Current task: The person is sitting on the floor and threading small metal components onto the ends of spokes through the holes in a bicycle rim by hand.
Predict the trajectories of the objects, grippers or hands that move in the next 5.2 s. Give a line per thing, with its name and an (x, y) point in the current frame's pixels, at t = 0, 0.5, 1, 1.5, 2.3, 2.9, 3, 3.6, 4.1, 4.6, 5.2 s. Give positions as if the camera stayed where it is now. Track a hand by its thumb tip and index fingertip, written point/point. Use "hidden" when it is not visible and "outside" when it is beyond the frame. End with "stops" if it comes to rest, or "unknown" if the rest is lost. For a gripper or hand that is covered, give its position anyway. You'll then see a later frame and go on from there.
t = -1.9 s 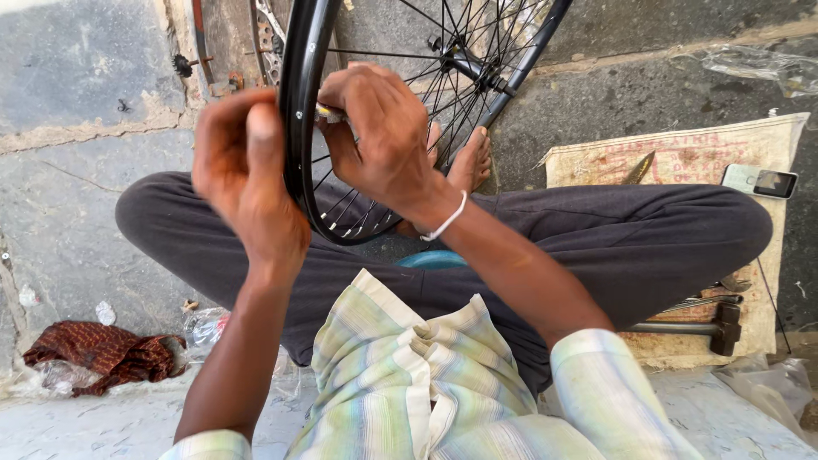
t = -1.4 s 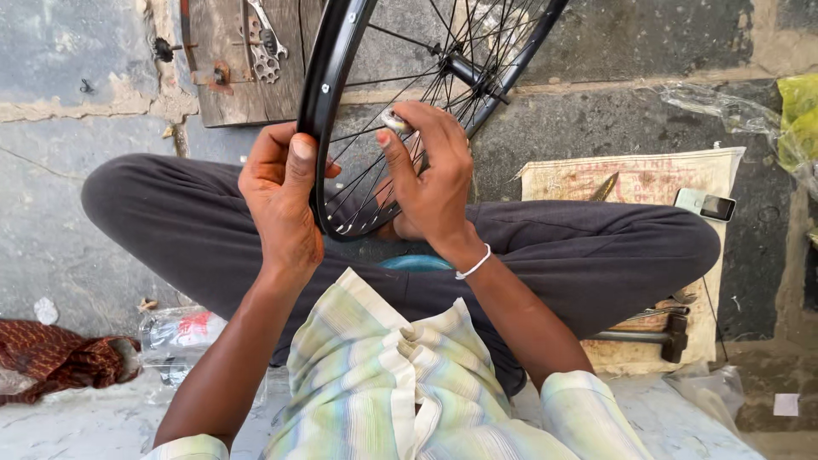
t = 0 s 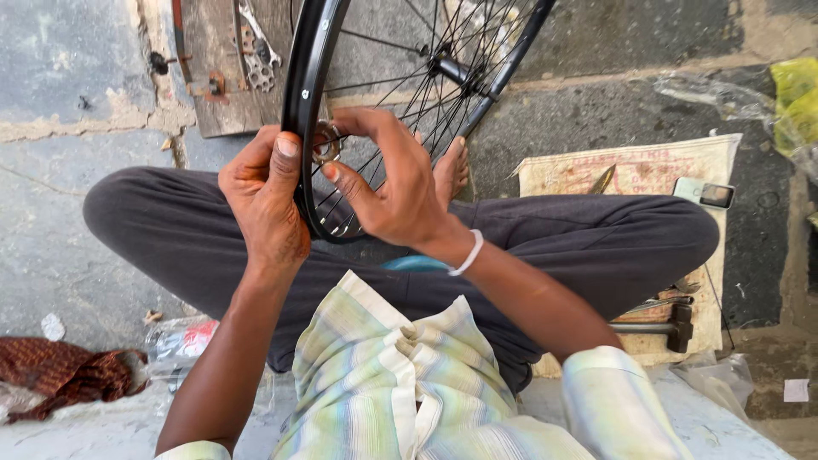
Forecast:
black spoked bicycle wheel: (451, 69) (465, 72) (460, 70) (470, 67) (449, 76) (440, 77) (440, 75) (439, 79) (441, 68) (447, 78) (444, 77)
small round silver spoke wrench: (326, 141) (349, 140) (349, 77) (321, 83) (371, 91) (325, 152) (322, 145) (327, 142) (322, 131) (331, 136) (336, 152)
left hand: (290, 142)/(306, 138) (310, 169)/(300, 132) (285, 91)/(285, 62) (291, 95)/(303, 89) (288, 136)/(286, 107) (290, 145)/(301, 145) (291, 135)/(300, 148) (294, 129)/(287, 118) (283, 123)/(285, 139) (297, 132)/(316, 132) (307, 145)/(297, 168)
right hand: (330, 165)/(335, 120) (345, 142)/(348, 127) (337, 110)/(352, 74) (325, 113)/(331, 82) (354, 133)/(370, 109) (329, 144)/(322, 122) (330, 145)/(328, 129) (318, 146)/(296, 101) (329, 155)/(301, 124) (332, 160)/(332, 131) (342, 146)/(334, 127)

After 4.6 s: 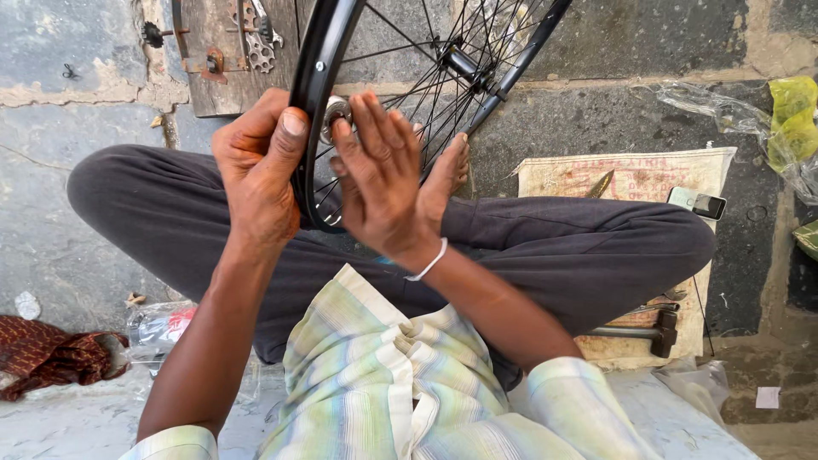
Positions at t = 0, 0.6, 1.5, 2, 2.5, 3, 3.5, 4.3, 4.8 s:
black spoked bicycle wheel: (460, 64) (456, 63) (470, 64) (475, 63) (493, 62) (490, 61) (487, 64) (491, 73) (501, 61)
small round silver spoke wrench: (335, 119) (339, 136) (323, 88) (323, 101) (345, 96) (330, 94) (350, 106) (350, 102) (343, 103)
left hand: (300, 113)/(319, 113) (309, 127)/(297, 151) (278, 85)/(281, 82) (282, 86)/(298, 114) (353, 137)/(321, 107) (345, 133)/(315, 105) (350, 152)/(331, 102) (348, 146)/(331, 107) (349, 135)/(324, 94)
right hand: (334, 144)/(336, 114) (345, 129)/(338, 109) (336, 142)/(325, 68) (323, 140)/(328, 95) (323, 119)/(350, 99) (326, 127)/(330, 87) (341, 119)/(343, 75) (346, 125)/(347, 87) (339, 115)/(359, 87)

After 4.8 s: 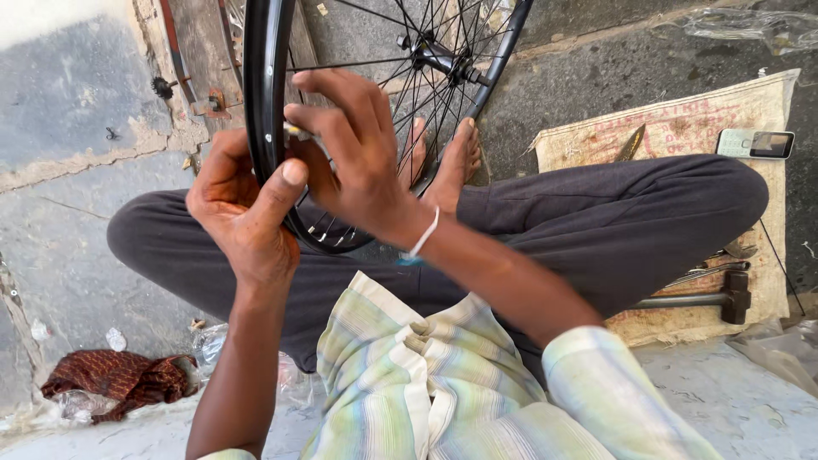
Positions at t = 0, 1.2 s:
black spoked bicycle wheel: (438, 57) (394, 70)
small round silver spoke wrench: (294, 129) (284, 165)
left hand: (299, 159)/(274, 125) (252, 169)/(272, 165)
right hand: (295, 141)/(305, 111) (301, 188)/(296, 166)

